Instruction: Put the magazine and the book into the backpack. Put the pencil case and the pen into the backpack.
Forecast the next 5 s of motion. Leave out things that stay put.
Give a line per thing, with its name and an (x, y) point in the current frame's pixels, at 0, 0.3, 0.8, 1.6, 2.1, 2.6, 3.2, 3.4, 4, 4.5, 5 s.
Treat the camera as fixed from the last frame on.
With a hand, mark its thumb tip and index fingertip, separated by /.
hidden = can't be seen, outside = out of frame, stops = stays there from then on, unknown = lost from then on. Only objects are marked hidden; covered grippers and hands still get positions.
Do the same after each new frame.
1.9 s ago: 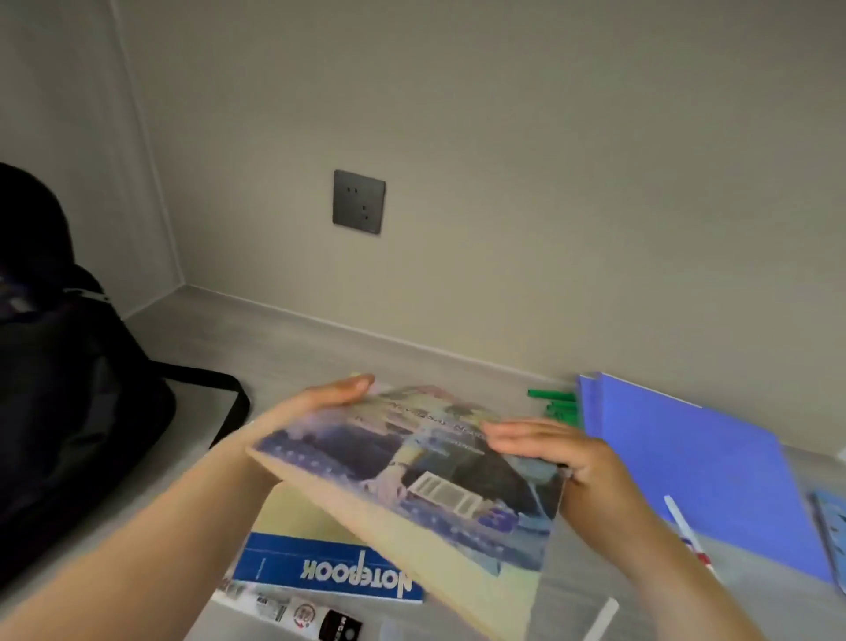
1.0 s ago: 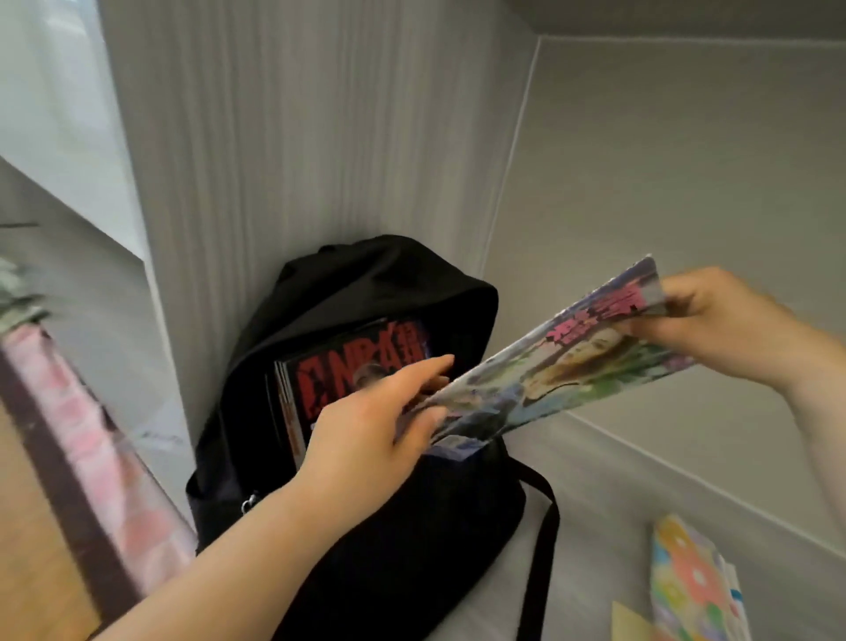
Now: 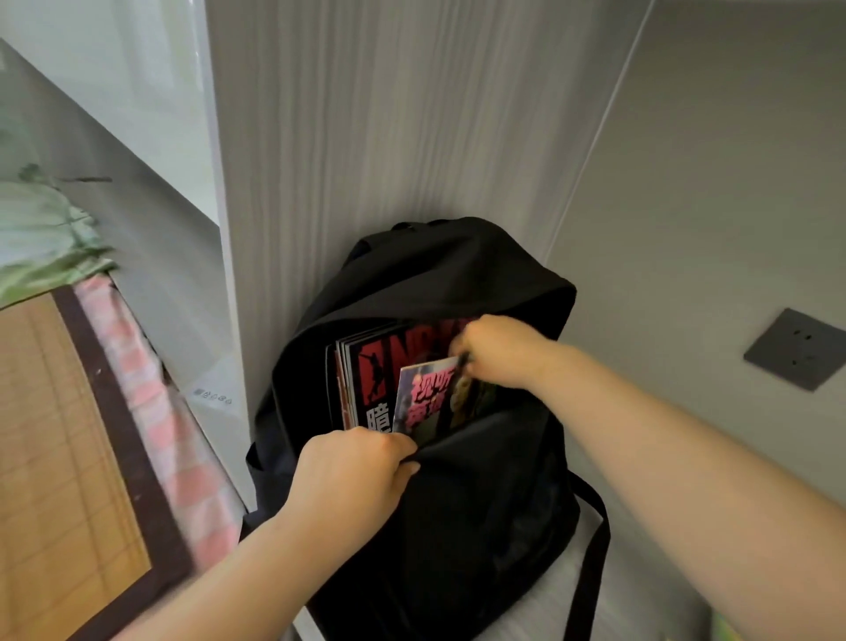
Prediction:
magazine with woman and pink title: (443, 403) (406, 398) (418, 395) stops
yellow and blue notebook: outside outside outside outside outside outside (526, 311) (447, 403) (449, 442) hidden hidden
black backpack: (423, 443) (413, 441) (404, 418) (404, 418) (404, 418) (404, 418) (391, 440) (404, 445) (403, 446) (380, 430) (380, 430)
left hand: (423, 440)/(426, 424) (422, 430)/(425, 416) (599, 567)/(618, 561) outside outside outside (419, 469)/(407, 435) (389, 554)/(392, 513) (405, 519)/(398, 475) (628, 572)/(621, 563) outside/(727, 614)
right hand: (467, 359)/(442, 359) (427, 364)/(426, 316) (738, 506)/(715, 485) outside outside outside (595, 342)/(572, 328) (512, 352)/(485, 360) (455, 411)/(446, 407) outside/(827, 623) outside

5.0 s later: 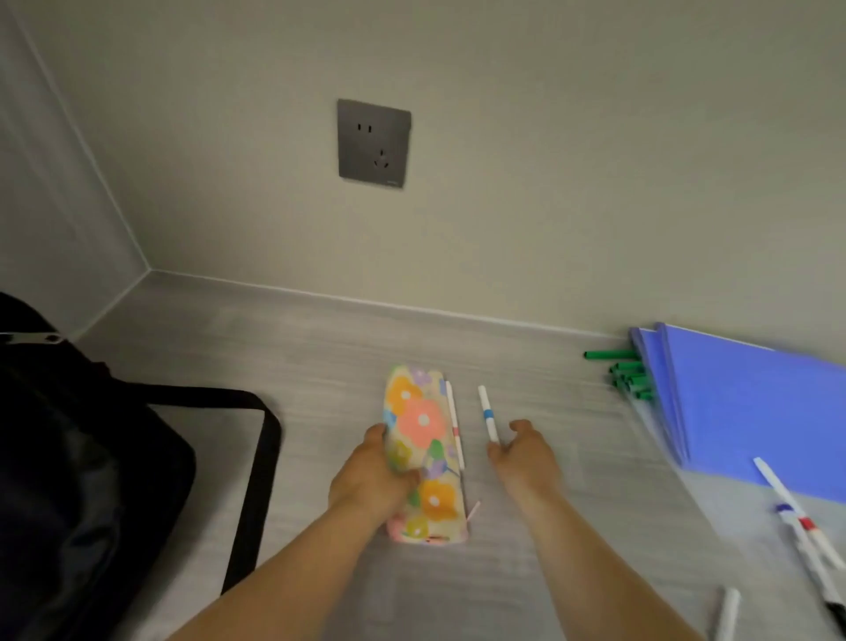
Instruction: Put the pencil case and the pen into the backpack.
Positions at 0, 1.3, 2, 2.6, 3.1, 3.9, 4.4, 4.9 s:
floral pencil case: (423, 456) (340, 412) outside outside outside outside hidden hidden
white marker with blue band: (489, 416) (447, 424) outside outside outside outside outside (205, 539)
white marker with pink band: (455, 426) (457, 417) outside outside outside outside hidden hidden
black backpack: (73, 482) (73, 482) (73, 482) outside outside outside outside (163, 553)
left hand: (424, 468)/(389, 431) (297, 449)/(295, 417) unknown
right hand: (491, 440)/(510, 424) (454, 433)/(465, 431) outside outside outside outside outside (246, 512)/(246, 488)

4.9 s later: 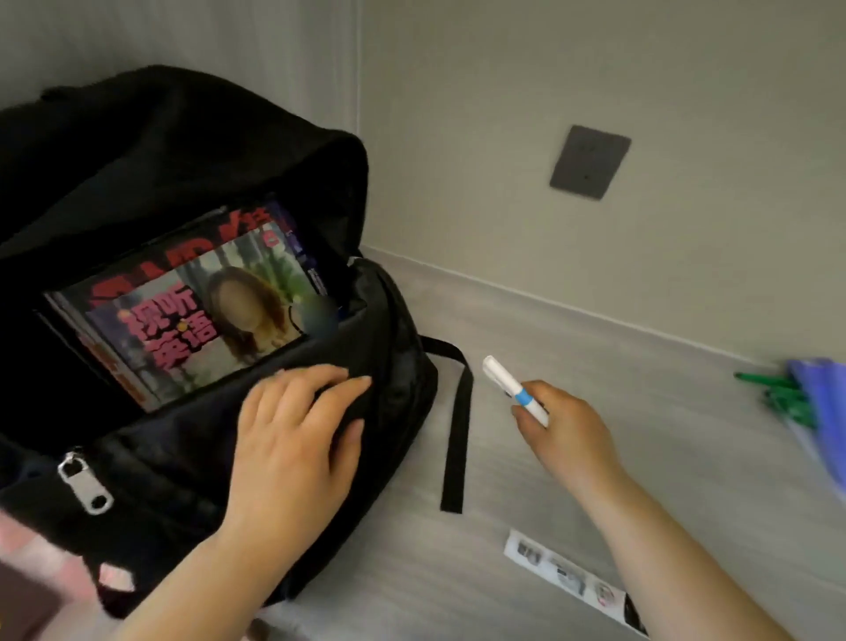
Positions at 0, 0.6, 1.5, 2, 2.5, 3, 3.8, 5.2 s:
white marker with blue band: (522, 397) outside outside outside outside outside outside outside
plain white pen: hidden outside outside (845, 630) outside outside (636, 619) (739, 584)
white and black pen refill packet: (575, 579) (575, 579) (575, 579) (575, 579) (575, 579) (575, 579) (597, 604) (738, 598)
white and black pen refill packet: hidden hidden hidden hidden outside outside (629, 600) (731, 591)
left hand: (358, 416)/(358, 386) outside/(761, 597) (844, 603)/(842, 607) (822, 611)/(829, 631) outside outside (615, 604)/(618, 612) (725, 617)/(719, 591)
right hand: (514, 400)/(506, 388) outside outside outside outside outside outside outside

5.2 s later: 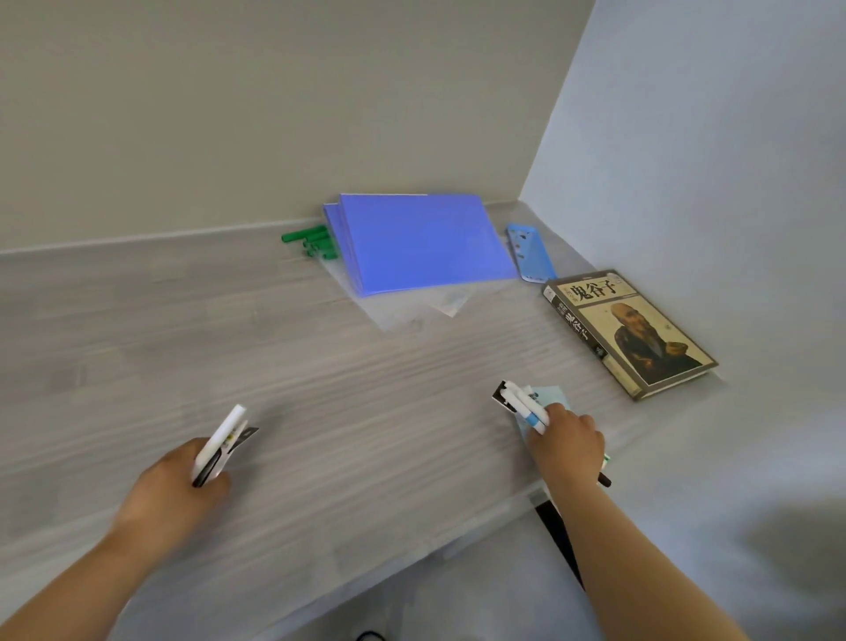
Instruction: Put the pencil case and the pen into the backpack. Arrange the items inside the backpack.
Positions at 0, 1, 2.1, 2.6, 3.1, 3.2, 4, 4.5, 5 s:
white marker with blue band: (531, 419) (492, 398) outside hidden hidden hidden hidden hidden hidden
plain white pen: (218, 440) (234, 408) hidden hidden hidden hidden outside hidden hidden
whiteboard marker with black cap: (582, 463) (542, 411) outside hidden hidden hidden hidden hidden hidden
white and black pen refill packet: (231, 449) (245, 418) hidden hidden hidden hidden hidden hidden hidden
white and black pen refill packet: (225, 448) (238, 415) hidden hidden hidden hidden outside hidden hidden
green-striped pen refill packet: (549, 423) (523, 390) hidden hidden hidden hidden hidden hidden hidden
white and black pen refill packet: (513, 398) (480, 370) hidden hidden hidden hidden hidden hidden hidden
pale blue sticky note pack: (549, 407) (508, 366) hidden hidden hidden hidden hidden hidden hidden
left hand: (217, 476)/(218, 455) (235, 436)/(238, 415) unknown
right hand: (532, 420)/(543, 421) (485, 401)/(505, 366) unknown

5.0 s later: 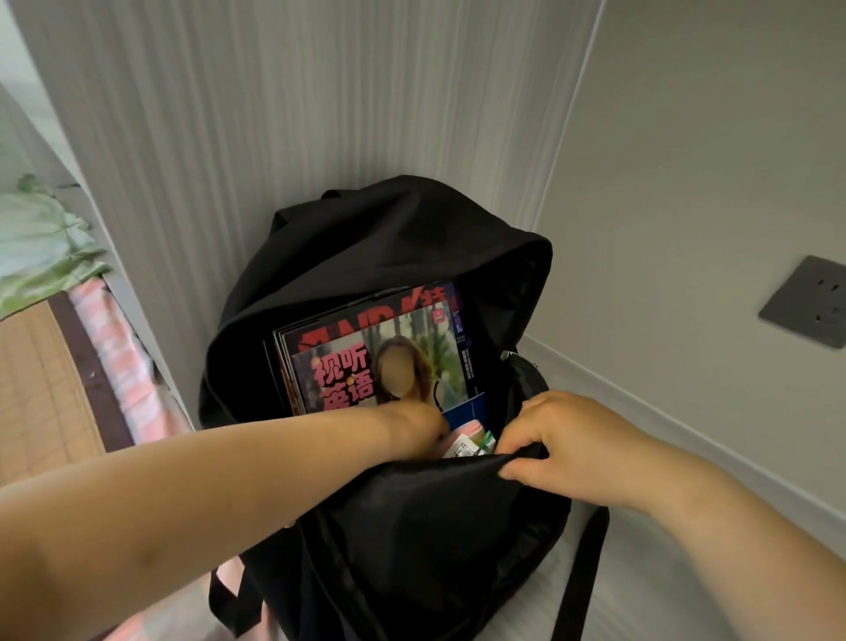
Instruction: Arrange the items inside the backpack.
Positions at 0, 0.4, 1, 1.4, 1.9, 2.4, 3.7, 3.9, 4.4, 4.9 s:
magazine with woman and pink title: (386, 373) (386, 373) (395, 404) (403, 402) (407, 391) (371, 363) (397, 343) (418, 343) (412, 414) (409, 421)
magazine stack with red NBA title: (368, 319) (368, 319) (342, 388) (344, 381) (370, 336) (444, 271) (394, 267) (413, 269) (426, 354) (382, 409)
left hand: (449, 439)/(434, 440) (389, 341)/(392, 307) (341, 372)/(351, 314) (348, 429)/(320, 353) (376, 396)/(369, 389) (386, 292)/(380, 271) (358, 321)/(361, 306) (378, 317)/(374, 295) (358, 391)/(370, 372) (388, 436)/(374, 434)
right hand: (481, 461)/(468, 457) (476, 457)/(463, 453) (369, 367)/(347, 310) (370, 376)/(347, 330) (381, 344)/(381, 295) (414, 439)/(403, 427) (402, 445)/(396, 443) (419, 428)/(415, 417) (449, 452)/(442, 447) (384, 376)/(393, 375)

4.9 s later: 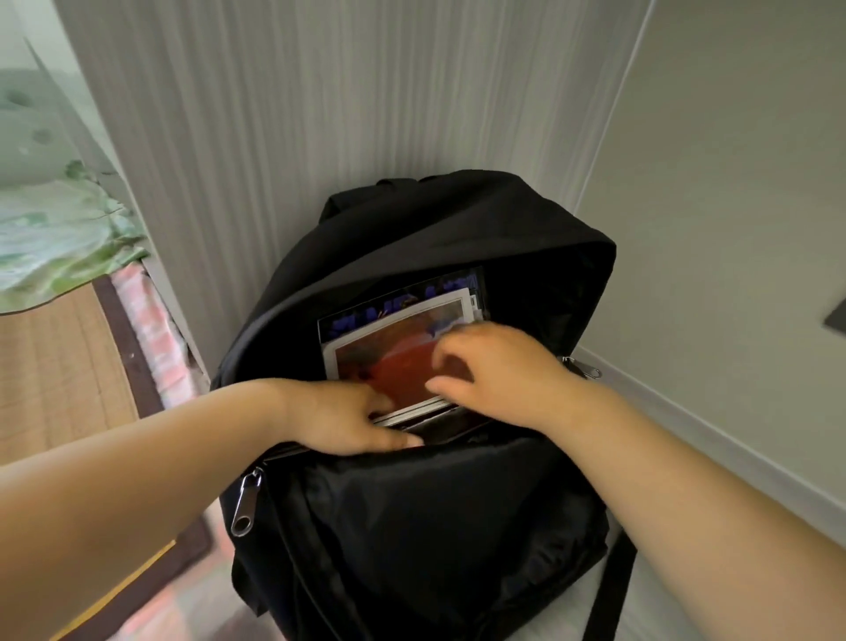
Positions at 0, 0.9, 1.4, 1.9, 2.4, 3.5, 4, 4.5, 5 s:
magazine with woman and pink title: (443, 426) (439, 445) (435, 463) (435, 463) (398, 435) (409, 466) (386, 432) (408, 407) (408, 407)
magazine stack with red NBA title: (416, 414) (405, 431) (435, 442) (435, 442) (391, 428) (411, 457) (357, 422) (364, 407) (364, 407)
magazine stack with red-orange picture cover: (397, 354) (418, 364) (431, 391) (440, 352) (401, 362) (408, 406) (387, 367) stops
black backpack: (416, 423) (416, 423) (416, 423) (416, 423) (416, 423) (416, 423) (407, 446) (408, 447) (407, 437)
left hand: (419, 438)/(403, 433) (375, 367)/(370, 344) (409, 418)/(403, 400) (381, 382)/(372, 348) (377, 367)/(359, 372) (413, 421)/(396, 403) (366, 314)/(382, 307) (280, 319)/(264, 344) (288, 306)/(280, 311)
right hand: (417, 376)/(426, 375) (418, 400)/(433, 401) (437, 378)/(432, 356) (489, 329)/(493, 287) (432, 424)/(424, 372) (427, 444)/(411, 443) (415, 404)/(392, 366) (443, 471)/(432, 414) (525, 340)/(553, 348)

